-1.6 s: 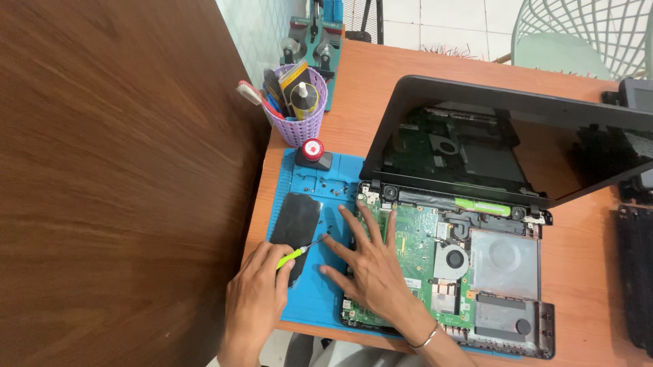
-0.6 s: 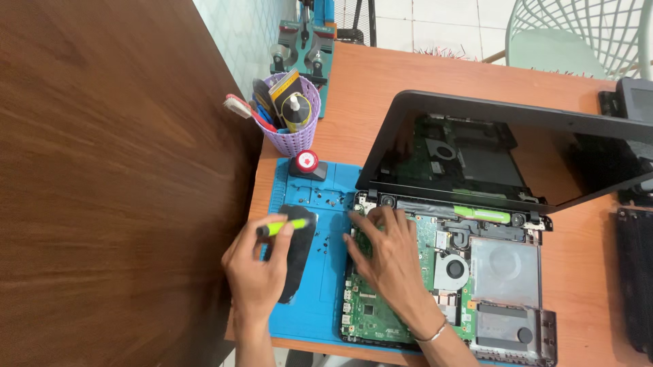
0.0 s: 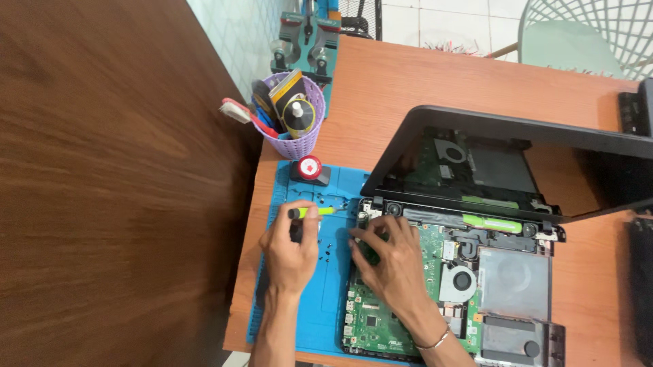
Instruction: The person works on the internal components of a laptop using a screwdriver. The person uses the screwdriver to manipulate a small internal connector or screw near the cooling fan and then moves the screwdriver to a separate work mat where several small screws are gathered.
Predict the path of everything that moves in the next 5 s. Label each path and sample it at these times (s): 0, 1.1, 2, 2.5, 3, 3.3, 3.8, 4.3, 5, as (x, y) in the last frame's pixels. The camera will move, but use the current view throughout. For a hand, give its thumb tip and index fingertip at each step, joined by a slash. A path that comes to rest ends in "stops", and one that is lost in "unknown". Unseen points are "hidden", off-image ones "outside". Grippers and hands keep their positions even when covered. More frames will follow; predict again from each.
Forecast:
lime green precision screwdriver: (315, 212) (309, 215) (315, 217) (311, 226) (316, 230) (318, 238) (355, 252) (436, 275) (480, 270)
tiny black screw: hidden hidden (354, 215) (358, 237) (360, 243) (368, 253) (400, 268) hidden hidden
left hand: (313, 208)/(310, 206) (308, 212)/(304, 208) (312, 216)/(309, 211) (300, 218)/(307, 222) (305, 222)/(312, 225) (303, 227)/(311, 232) (347, 242)/(350, 245) (443, 276)/(431, 267) (489, 273)/(480, 266)
right hand: (354, 246)/(354, 232) (358, 249)/(361, 237) (359, 245)/(365, 234) (358, 247)/(363, 233) (360, 250)/(367, 242) (369, 256)/(376, 250) (399, 276)/(410, 268) (448, 285)/(457, 276) (480, 297)/(490, 280)

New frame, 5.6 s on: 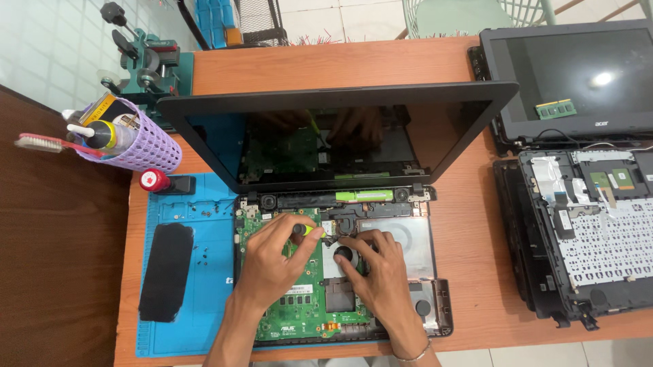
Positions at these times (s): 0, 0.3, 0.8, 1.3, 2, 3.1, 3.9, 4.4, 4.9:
lime green precision screwdriver: (309, 231) (312, 231) (316, 231) (317, 232) (320, 235) (324, 237) (329, 247) (328, 247) (325, 238)
left hand: (319, 232)/(309, 227) (323, 233)/(313, 227) (329, 235)/(316, 228) (329, 236)/(318, 228) (332, 240)/(319, 230) (335, 245)/(325, 236) (333, 255)/(326, 243) (332, 255)/(324, 246) (332, 245)/(320, 238)
right hand: (338, 261)/(343, 240) (338, 260)/(343, 241) (339, 259)/(344, 239) (338, 259)/(347, 238) (337, 257)/(345, 238) (334, 263)/(345, 237) (335, 283)/(343, 238) stops

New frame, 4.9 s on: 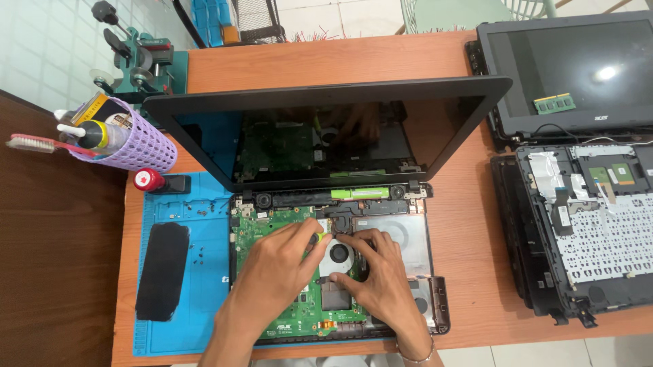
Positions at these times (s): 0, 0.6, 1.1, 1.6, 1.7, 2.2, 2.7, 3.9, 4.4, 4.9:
left hand: (326, 244)/(314, 237) (297, 265)/(310, 242) (308, 262)/(317, 242) (310, 268)/(322, 242) (308, 268)/(318, 241) (308, 259)/(320, 238) (301, 251)/(309, 234) (309, 264)/(319, 242) (308, 262)/(316, 242) (315, 250)/(313, 236)

